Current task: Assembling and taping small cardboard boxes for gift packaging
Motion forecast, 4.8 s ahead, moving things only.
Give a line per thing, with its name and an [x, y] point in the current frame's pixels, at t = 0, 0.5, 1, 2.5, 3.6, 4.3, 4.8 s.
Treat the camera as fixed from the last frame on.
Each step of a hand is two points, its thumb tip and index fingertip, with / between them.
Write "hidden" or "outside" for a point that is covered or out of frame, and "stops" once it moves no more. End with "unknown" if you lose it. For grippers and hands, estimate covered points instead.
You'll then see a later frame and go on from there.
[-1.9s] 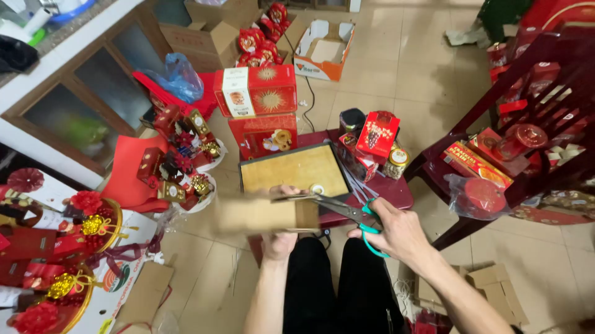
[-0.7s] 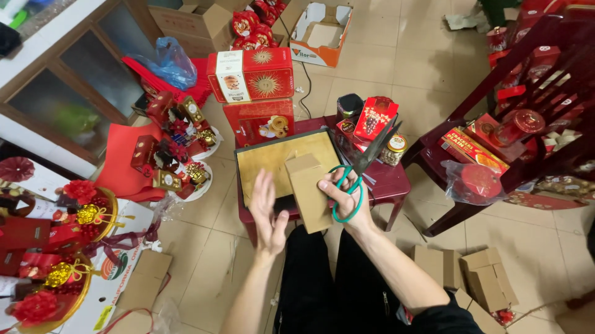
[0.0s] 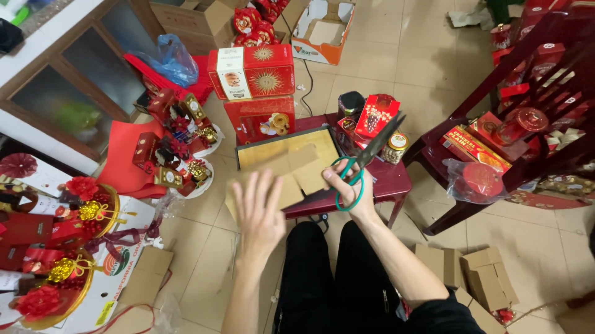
small brown cardboard box: [279, 181] [279, 171] [239, 162] [244, 173] [267, 186] [273, 192] [279, 187]
green-handled scissors: [361, 164] [353, 175] [333, 201] [320, 214] [332, 208] [339, 209] [344, 204]
left hand: [274, 209]/[281, 180] [315, 191]/[297, 179] [291, 171]/[271, 162] [298, 180]/[278, 173] [320, 199]/[299, 190] [322, 218]/[307, 202] [323, 209]/[322, 205]
right hand: [325, 173]/[336, 169] [318, 180]/[330, 178] [327, 203]/[320, 205] [315, 217]/[314, 225] [326, 213]/[323, 227] [332, 207]/[321, 223] [334, 205]/[321, 215]

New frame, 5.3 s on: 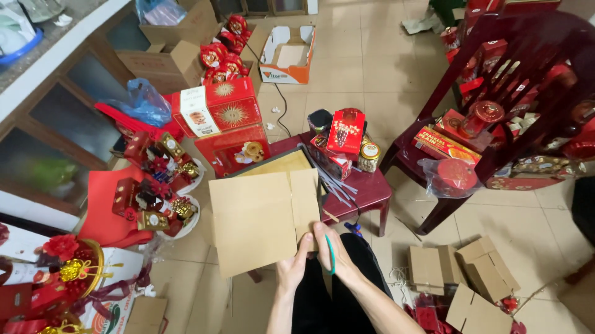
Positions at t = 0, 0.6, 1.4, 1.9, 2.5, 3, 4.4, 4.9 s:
small brown cardboard box: [264, 220] [279, 213] [278, 219] [292, 200] [299, 178] [252, 216] [286, 226] [297, 219]
green-handled scissors: [326, 241] [335, 236] [373, 193] [375, 197] stops
left hand: [309, 238]/[299, 226] [317, 238]/[315, 231] [306, 251]/[296, 236] [318, 240]/[306, 220] [296, 220]/[282, 209] [300, 241]/[279, 216] [267, 238]/[260, 216] [267, 229]/[255, 213]
right hand: [316, 223]/[311, 240] [327, 214]/[314, 230] [382, 209]/[386, 195] [342, 208]/[335, 202] [338, 210]/[339, 194] [296, 250]/[282, 242] [323, 223]/[309, 197] [325, 211]/[326, 192]

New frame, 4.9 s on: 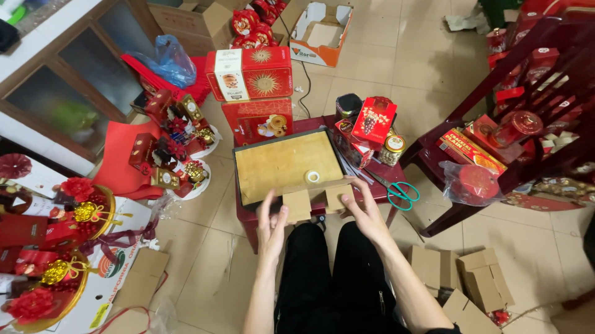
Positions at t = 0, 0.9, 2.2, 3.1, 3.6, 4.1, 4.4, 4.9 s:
small brown cardboard box: [314, 199] [306, 209] [215, 224] [209, 186] [224, 191] [229, 196] [247, 202] [267, 215]
left hand: [284, 204]/[273, 187] [296, 217]/[276, 196] [184, 244]/[174, 220] [205, 217]/[189, 200] [214, 200]/[182, 186] [224, 198]/[185, 190] [245, 207]/[213, 183] [279, 218]/[253, 202]
right hand: [344, 196]/[347, 177] [340, 222]/[336, 187] [252, 204]/[234, 186] [254, 192]/[248, 170] [256, 192]/[261, 152] [269, 182]/[257, 175] [266, 201]/[266, 196] [310, 174]/[314, 171]

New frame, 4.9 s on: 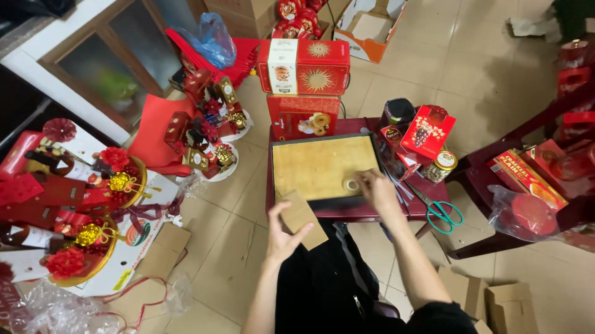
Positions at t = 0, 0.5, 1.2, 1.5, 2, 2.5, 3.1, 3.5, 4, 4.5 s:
small brown cardboard box: [302, 220] [316, 232] [238, 210] [237, 203] [240, 203] [242, 204] [255, 197] [260, 197] [256, 192] [316, 179]
small roll of clear tape: [351, 185] [344, 181] [265, 195] [258, 201] [254, 215] [258, 218] [266, 214] [280, 205] [268, 208] [348, 209]
left hand: [315, 226]/[290, 204] [331, 247]/[316, 228] [261, 216]/[234, 212] [257, 206]/[233, 205] [247, 203]/[244, 200] [250, 205]/[246, 201] [274, 207]/[263, 189] [280, 204]/[269, 184] [277, 198]/[259, 176] [321, 174]/[309, 148]
right hand: [351, 183]/[355, 180] [349, 184]/[354, 175] [286, 186]/[279, 182] [276, 208]/[273, 192] [272, 212]/[267, 201] [272, 213]/[263, 202] [281, 209]/[262, 201] [285, 203]/[276, 190] [285, 203]/[273, 186] [348, 205]/[348, 196]

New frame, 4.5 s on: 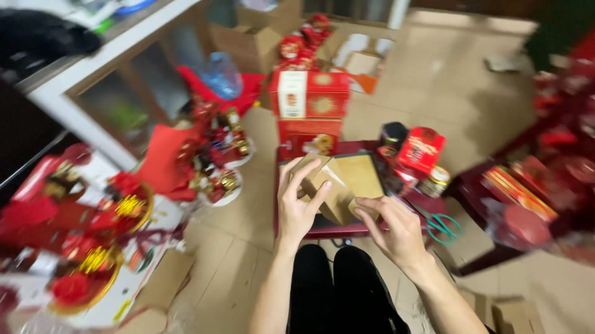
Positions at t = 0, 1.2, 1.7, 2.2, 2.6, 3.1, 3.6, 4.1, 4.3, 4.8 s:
small brown cardboard box: [325, 188] [347, 185] [372, 221] [350, 206] [336, 190] [330, 180] [322, 182] [347, 201] [353, 212] [369, 232]
small roll of clear tape: [358, 207] [402, 233] hidden hidden hidden hidden hidden hidden hidden hidden
left hand: [330, 183]/[318, 160] [321, 166]/[318, 162] [357, 192]/[368, 195] [371, 234]/[340, 195] [318, 174]/[315, 173] [305, 160]/[320, 161] [290, 163]/[315, 160] [320, 176]/[344, 181] [331, 179]/[344, 182] [365, 228]/[369, 201]
right hand: [356, 210]/[356, 200] [402, 237]/[399, 232] [399, 239]/[397, 244] [378, 219]/[375, 213] [368, 214]/[365, 208] [375, 228]/[372, 224] [383, 232]/[377, 228] [375, 231]/[371, 231] [373, 235]/[377, 228] [378, 229]/[372, 206]

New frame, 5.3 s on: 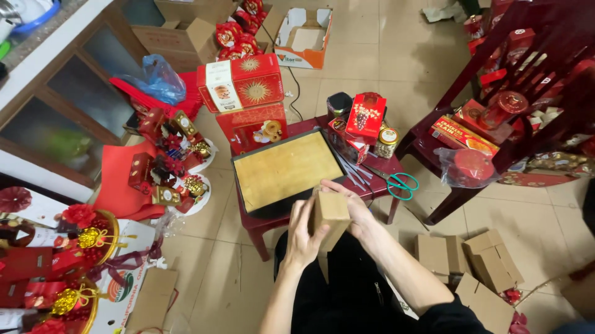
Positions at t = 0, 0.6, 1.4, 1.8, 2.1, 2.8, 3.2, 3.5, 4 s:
small brown cardboard box: [330, 218] [326, 217] [319, 201] [318, 176] [316, 162] [318, 172] [317, 170] [324, 196] [329, 214]
small roll of clear tape: hidden [328, 182] [331, 186] [333, 202] [331, 221] [332, 216] [334, 204] [336, 191] [340, 169]
left hand: [329, 226]/[318, 195] [332, 229]/[314, 197] [323, 203]/[307, 181] [310, 161]/[302, 153] [299, 144]/[297, 141] [299, 147]/[299, 147] [299, 148]/[294, 149] [315, 182]/[318, 167] [329, 210]/[316, 187]
right hand: [327, 192]/[324, 182] [333, 169]/[329, 166] [329, 182]/[330, 171] [332, 204]/[337, 199] [329, 217]/[333, 216] [328, 214]/[334, 210] [339, 196]/[335, 177] [338, 165]/[336, 155] [343, 154]/[334, 148]

